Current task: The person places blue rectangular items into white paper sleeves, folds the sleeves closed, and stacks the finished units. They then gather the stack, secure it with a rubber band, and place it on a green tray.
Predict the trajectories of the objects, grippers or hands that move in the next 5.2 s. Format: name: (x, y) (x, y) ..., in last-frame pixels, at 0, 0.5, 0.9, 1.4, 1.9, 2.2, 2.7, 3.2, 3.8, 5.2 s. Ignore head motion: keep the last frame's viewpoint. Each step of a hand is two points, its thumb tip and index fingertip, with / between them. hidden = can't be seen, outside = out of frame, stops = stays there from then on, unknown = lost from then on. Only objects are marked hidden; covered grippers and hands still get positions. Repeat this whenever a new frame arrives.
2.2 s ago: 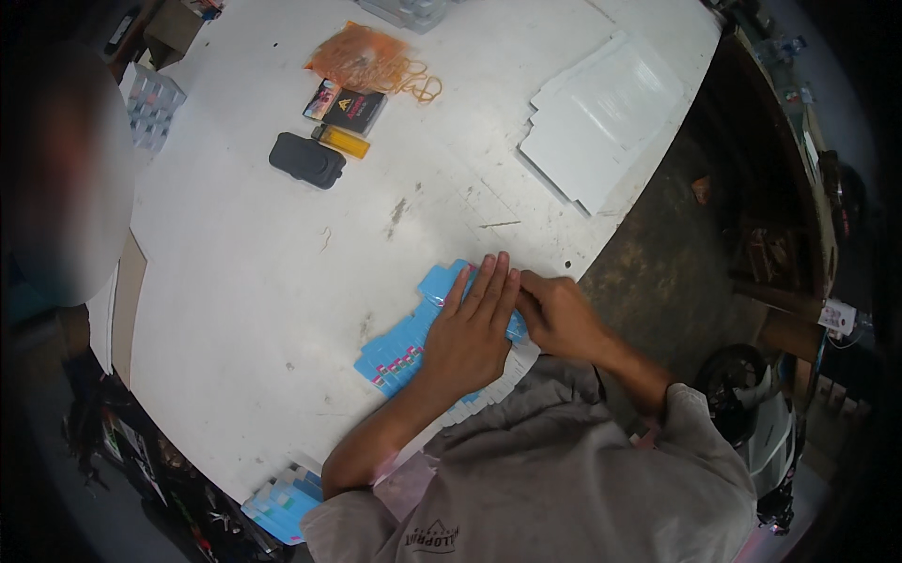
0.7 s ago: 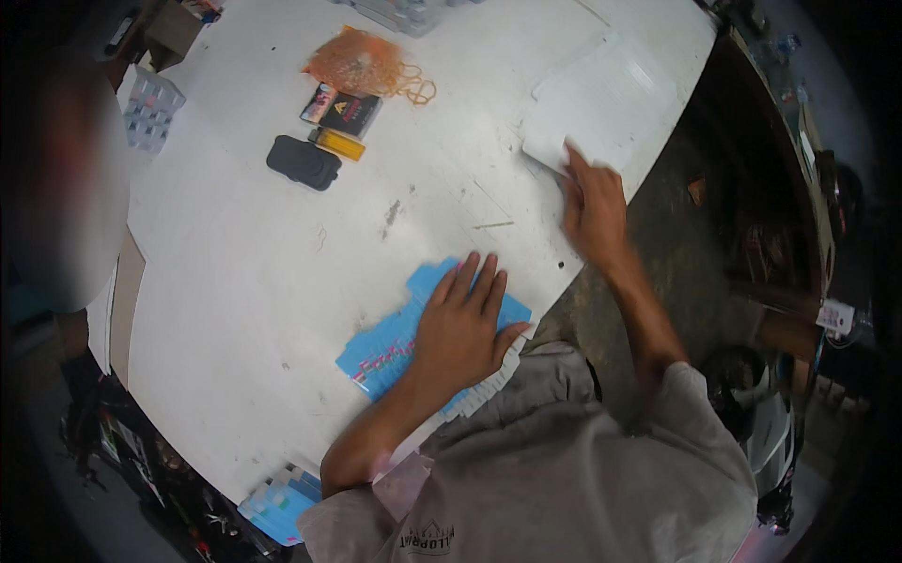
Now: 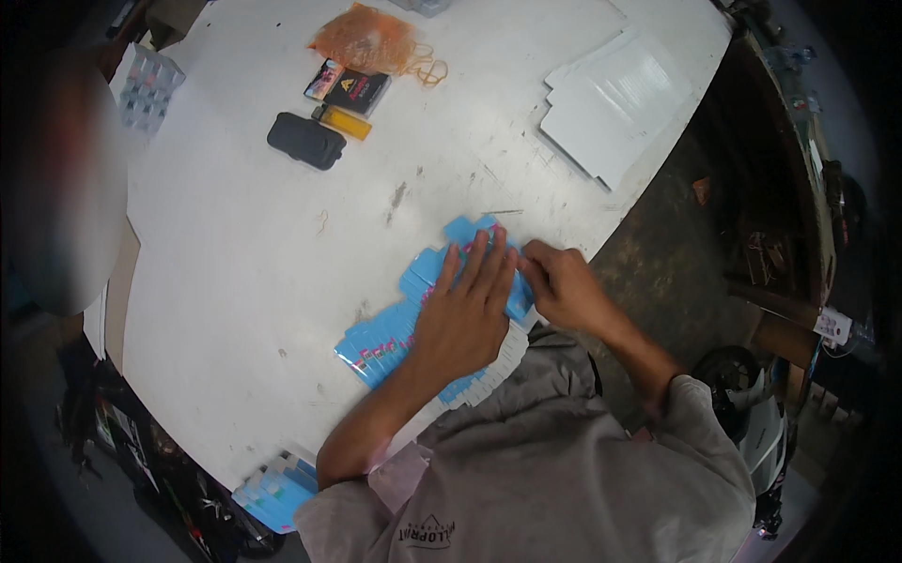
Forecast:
blue and white carton blank: hidden (505, 261) (492, 276) (488, 287) hidden hidden hidden hidden hidden hidden
blue and white carton blank: hidden hidden hidden (596, 118) (477, 281) (479, 282) (486, 282) hidden hidden hidden
left hand: (502, 314)/(510, 253) (509, 311)/(510, 249) (506, 312)/(514, 255) (516, 310)/(507, 255) (500, 315)/(509, 255) (507, 319)/(521, 259) (519, 320)/(523, 263) (520, 312)/(504, 268) (519, 327)/(504, 256) (518, 320)/(508, 257)
right hand: (523, 261)/(526, 259) (549, 249)/(548, 244) (527, 283)/(524, 279) (579, 171)/(583, 138) (514, 281)/(512, 263) (531, 291)/(528, 280) (544, 254)/(545, 238) (587, 158)/(590, 130) (549, 220)/(552, 197) (595, 167)/(594, 136)

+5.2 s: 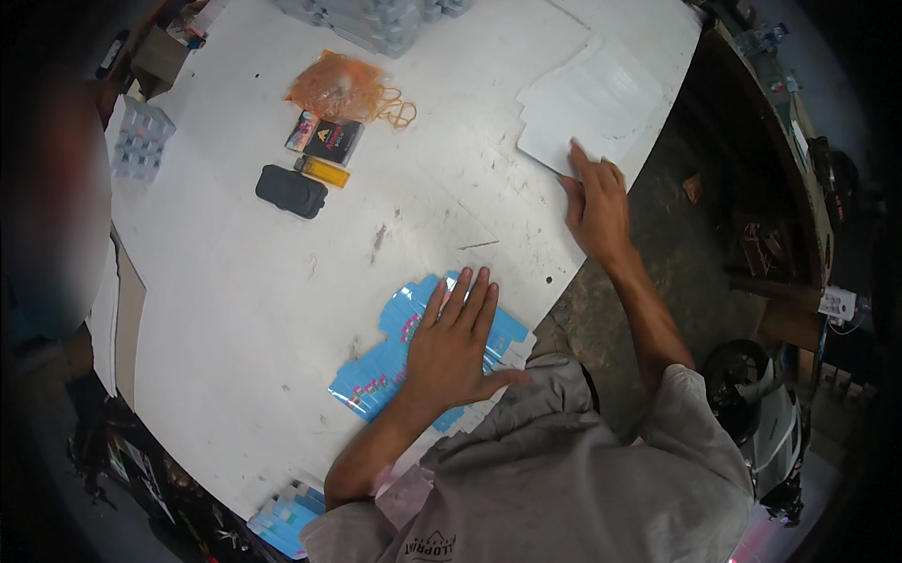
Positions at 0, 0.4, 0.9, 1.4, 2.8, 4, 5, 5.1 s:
blue and white carton blank: (571, 134) (479, 285) hidden hidden hidden hidden hidden hidden
right hand: (571, 189)/(566, 159) (501, 310)/(488, 281) (507, 288)/(504, 252) (535, 223)/(529, 196) (559, 223)/(549, 194) (545, 211)/(551, 193) (495, 313)/(524, 247) (498, 310)/(530, 242)

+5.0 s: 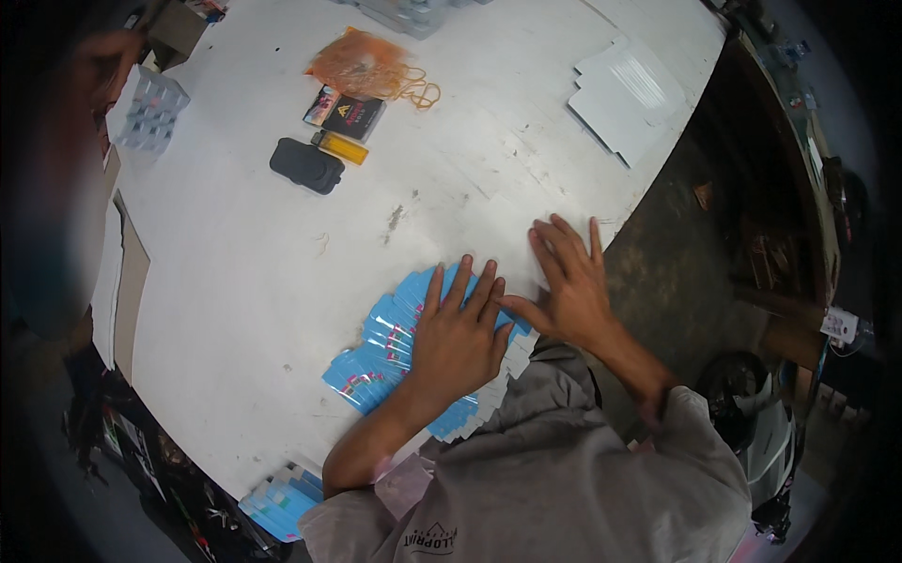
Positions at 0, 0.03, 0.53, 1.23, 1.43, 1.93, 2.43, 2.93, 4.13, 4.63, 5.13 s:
blue and white carton blank: (543, 260) (544, 258) (519, 239) hidden hidden hidden hidden hidden hidden hidden hidden
blue and white carton blank: hidden hidden hidden (587, 154) (541, 195) (487, 275) (498, 297) hidden hidden hidden hidden
blue and white carton blank: hidden hidden hidden hidden hidden hidden hidden hidden (550, 190) (504, 285) (491, 299)
right hand: (507, 300)/(540, 234) (509, 297)/(546, 230) (532, 249)/(537, 216) (589, 165)/(590, 133) (552, 224)/(543, 194) (526, 266)/(521, 251) (579, 185)/(581, 165) (524, 268)/(522, 245) (552, 211)/(556, 175) (534, 256)/(529, 250) (528, 285)/(525, 271)

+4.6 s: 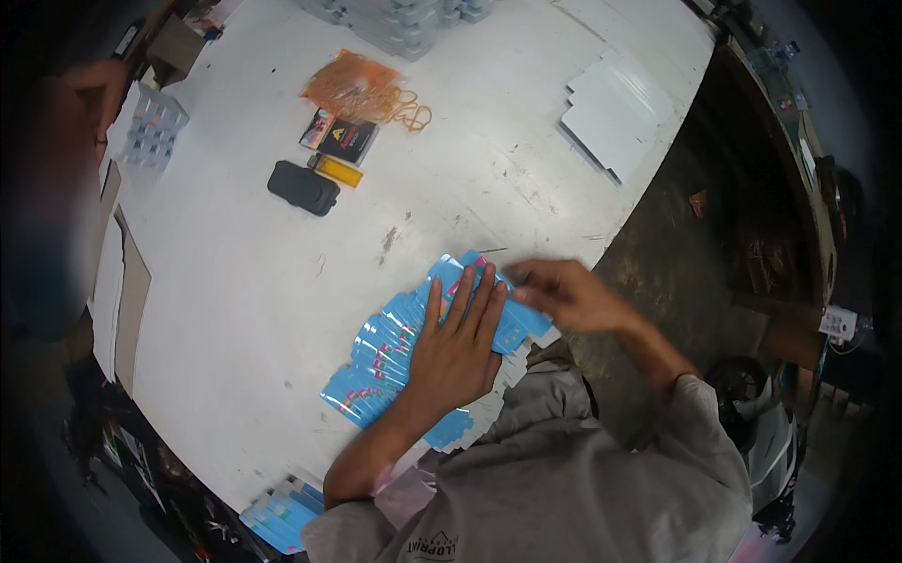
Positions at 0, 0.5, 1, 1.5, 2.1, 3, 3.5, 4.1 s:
blue and white carton blank: (496, 303) (484, 317) hidden hidden hidden hidden hidden hidden
blue and white carton blank: hidden hidden hidden hidden hidden (571, 207) (482, 285) hidden
left hand: (496, 348)/(494, 283) (495, 350)/(500, 289) (495, 341)/(485, 292) (501, 345)/(489, 284) (515, 349)/(493, 286) (508, 341)/(499, 288) (499, 338)/(496, 285) (497, 337)/(490, 285)
right hand: (525, 275)/(520, 269) (520, 302)/(517, 289) (538, 232)/(534, 204) (591, 167)/(593, 140) (572, 184)/(585, 152) (556, 231)/(555, 208) (518, 287)/(511, 261) (532, 244)/(527, 217)

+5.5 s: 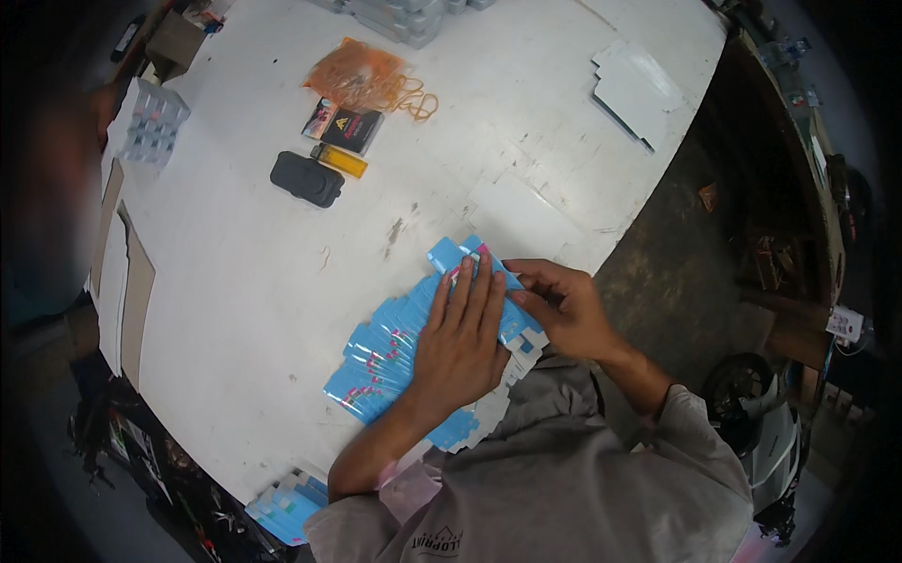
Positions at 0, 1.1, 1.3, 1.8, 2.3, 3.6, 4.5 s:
stack of white carton blanks: (636, 94) (636, 94) (636, 94) (642, 97) (581, 135) (578, 148) (578, 148)
blue and white carton blank: (528, 222) (525, 245) (485, 300) hidden hidden hidden hidden
left hand: (499, 343)/(495, 277) (503, 330)/(491, 282) (495, 339)/(493, 282) (509, 339)/(495, 291) (508, 337)/(499, 289) (493, 342)/(512, 285) (497, 342)/(508, 286)
right hand: (513, 299)/(505, 273) (534, 257)/(535, 219) (514, 304)/(513, 278) (634, 89)/(663, 58) (560, 214)/(555, 172) (516, 306)/(508, 292) (518, 299)/(514, 292)

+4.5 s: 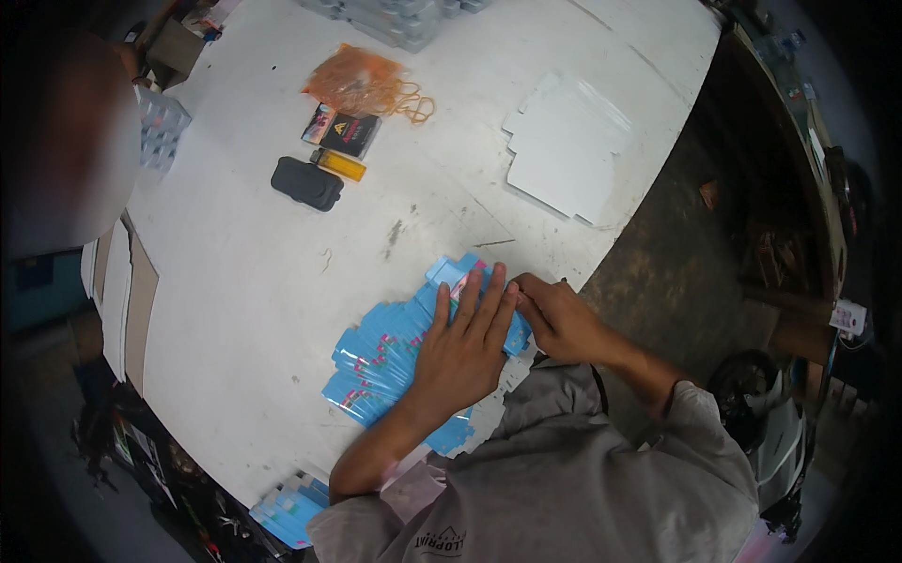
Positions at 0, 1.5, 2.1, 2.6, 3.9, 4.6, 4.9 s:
left hand: (496, 342)/(506, 286) (505, 336)/(511, 289) (515, 350)/(507, 305) (505, 342)/(516, 304) (508, 342)/(505, 293) (510, 342)/(508, 297) (511, 338)/(514, 286)
right hand: (517, 299)/(512, 292) (527, 263)/(525, 229) (541, 247)/(539, 214) (534, 252)/(533, 214) (545, 233)/(540, 199) (544, 244)/(531, 214) (524, 265)/(520, 234)

